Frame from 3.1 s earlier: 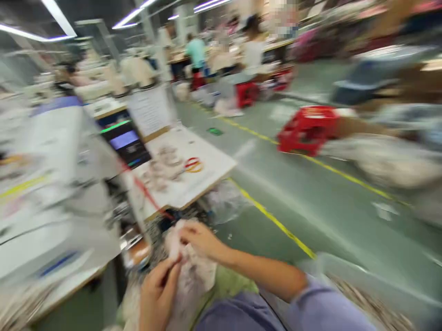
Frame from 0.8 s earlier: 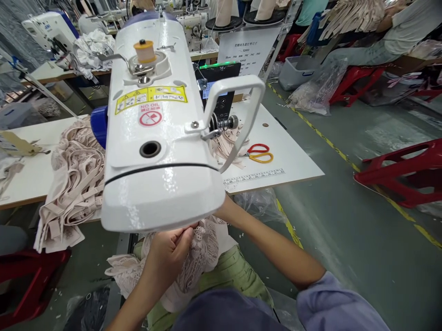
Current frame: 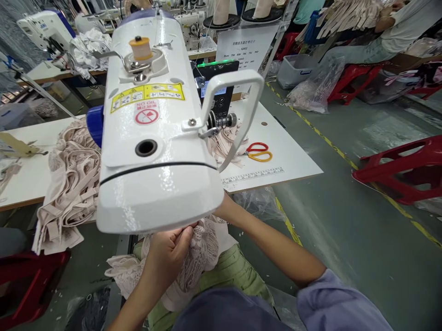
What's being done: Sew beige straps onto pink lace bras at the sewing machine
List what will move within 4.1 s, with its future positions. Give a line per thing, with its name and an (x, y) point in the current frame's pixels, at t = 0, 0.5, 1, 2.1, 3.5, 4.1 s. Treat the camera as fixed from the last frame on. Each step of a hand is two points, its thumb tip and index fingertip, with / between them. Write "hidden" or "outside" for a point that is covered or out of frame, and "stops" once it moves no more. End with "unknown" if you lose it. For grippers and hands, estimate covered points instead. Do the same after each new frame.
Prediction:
left hand: (191, 228)/(197, 224) (188, 230)/(194, 224) (183, 236)/(189, 228) (187, 236)/(189, 222) (181, 227)/(186, 220) (171, 230)/(175, 223)

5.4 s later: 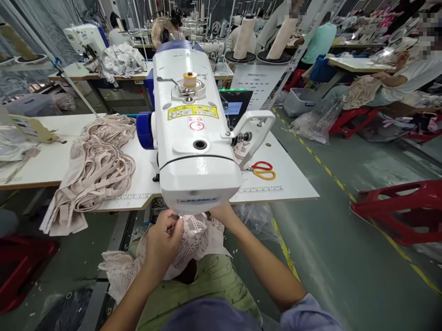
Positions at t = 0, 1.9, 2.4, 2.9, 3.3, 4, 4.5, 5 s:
pink lace bra with beige straps: (194, 237) (207, 249) (225, 258) (247, 270) (231, 257) (215, 248) (215, 245) (214, 257)
left hand: (180, 219)/(178, 221) (182, 237)/(183, 230) unknown
right hand: (199, 191)/(199, 193) (224, 249)/(228, 246) unknown

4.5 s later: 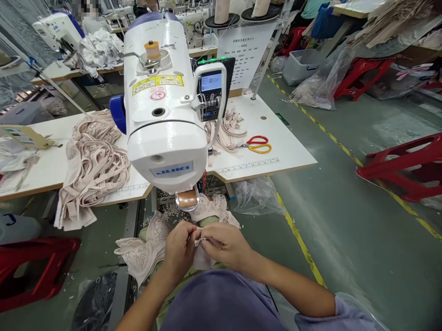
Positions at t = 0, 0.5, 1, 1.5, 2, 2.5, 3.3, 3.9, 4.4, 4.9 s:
pink lace bra with beige straps: (209, 219) (208, 228) (209, 220) (205, 225) (199, 218) (193, 218) (202, 212) (203, 210) (202, 210) (199, 210)
left hand: (194, 229)/(198, 236) (200, 233)/(205, 230) (201, 233)/(205, 233) (200, 229)/(198, 235) (173, 214)/(186, 205) (172, 212)/(187, 202) (182, 208)/(187, 196) (183, 209)/(186, 200) (182, 208)/(185, 198) (177, 208)/(181, 199)
right hand: (204, 240)/(199, 247) (209, 217)/(211, 226) (210, 229)/(210, 237) (206, 230)/(204, 231) (195, 197)/(205, 201) (197, 202)/(189, 197) unknown

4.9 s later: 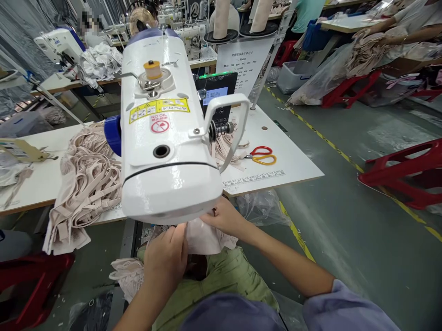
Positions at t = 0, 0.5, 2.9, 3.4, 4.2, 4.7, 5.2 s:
pink lace bra with beige straps: (204, 236) (211, 269) hidden (213, 265) (207, 260) (207, 260) (214, 261)
scissors with red and yellow handles: (258, 156) (258, 156) (273, 240) (227, 267) (223, 269) (237, 263) hidden
left hand: (180, 234)/(184, 222) (189, 258)/(196, 264) unknown

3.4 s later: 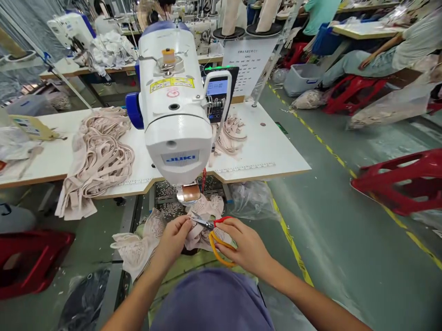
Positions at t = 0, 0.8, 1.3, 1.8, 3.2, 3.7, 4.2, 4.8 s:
pink lace bra with beige straps: (204, 225) (200, 222) (199, 223) (205, 224) (202, 201) (203, 202) (198, 201) (203, 200)
scissors with red and yellow handles: (216, 233) (212, 233) (225, 231) hidden (246, 156) stops
left hand: (195, 221)/(200, 223) (191, 215)/(194, 222) (185, 213)/(188, 218) (184, 214)/(188, 215) (188, 198)/(188, 193) (188, 199)/(188, 194) (182, 200)/(183, 196) (189, 198)/(189, 194)
right hand: (220, 243)/(215, 226) (215, 244)/(208, 225) (228, 236)/(221, 222) unknown

